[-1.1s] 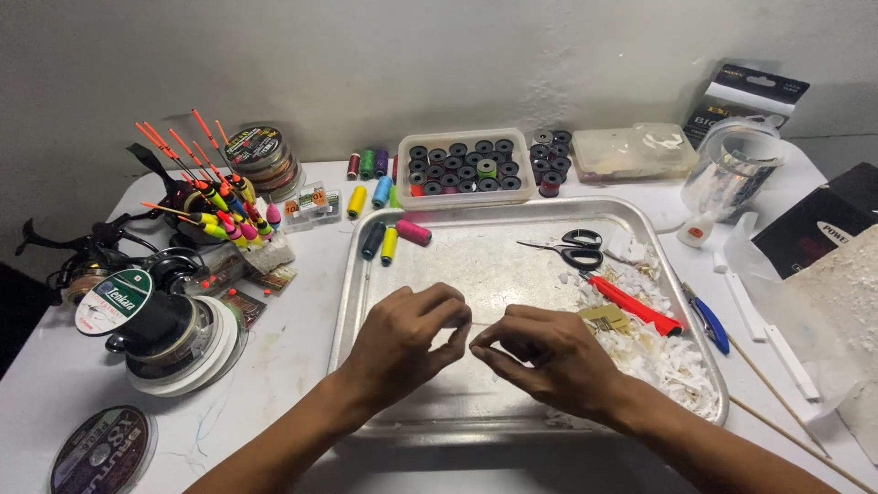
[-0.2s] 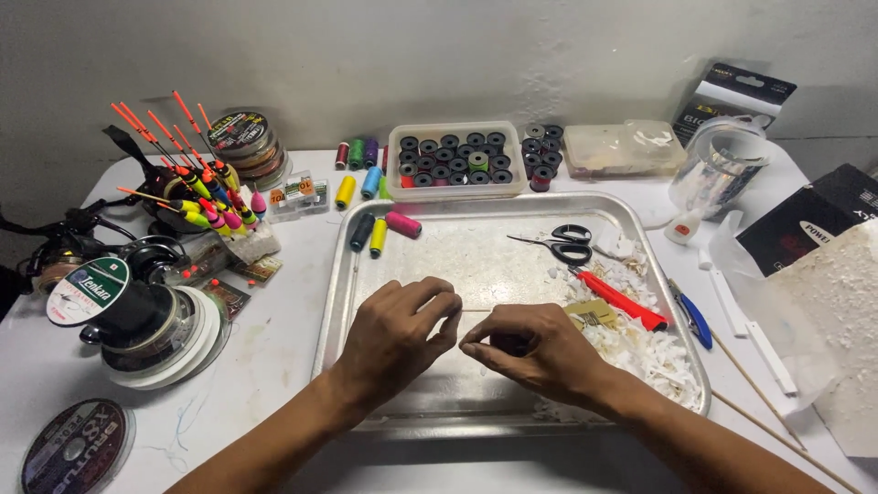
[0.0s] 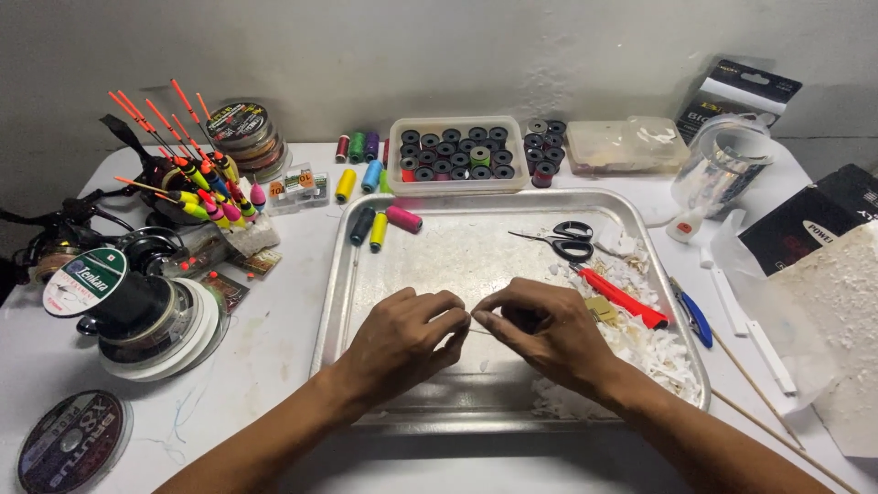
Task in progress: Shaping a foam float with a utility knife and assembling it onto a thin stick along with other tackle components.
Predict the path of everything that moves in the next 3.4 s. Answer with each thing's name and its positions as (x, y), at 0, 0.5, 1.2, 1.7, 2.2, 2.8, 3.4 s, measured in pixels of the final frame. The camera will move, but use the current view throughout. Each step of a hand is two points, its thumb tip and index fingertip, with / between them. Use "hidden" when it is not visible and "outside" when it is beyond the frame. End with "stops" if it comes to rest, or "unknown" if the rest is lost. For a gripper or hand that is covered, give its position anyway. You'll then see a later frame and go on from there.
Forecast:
white foam float on a thin stick: (464, 318) (449, 310) (436, 309) (448, 306) (449, 306) (456, 314) (472, 304)
left hand: (459, 327)/(463, 327) (449, 305)/(455, 306) (456, 305)/(461, 295) (454, 301)/(461, 299) (456, 303)/(462, 299) (454, 294)/(470, 288) (455, 309)/(461, 335)
right hand: (480, 314)/(477, 309) (462, 351)/(459, 345) (471, 336)/(468, 328) (473, 299)/(471, 268) (471, 303)/(464, 284) (478, 297)/(478, 293) (493, 280)/(487, 285)

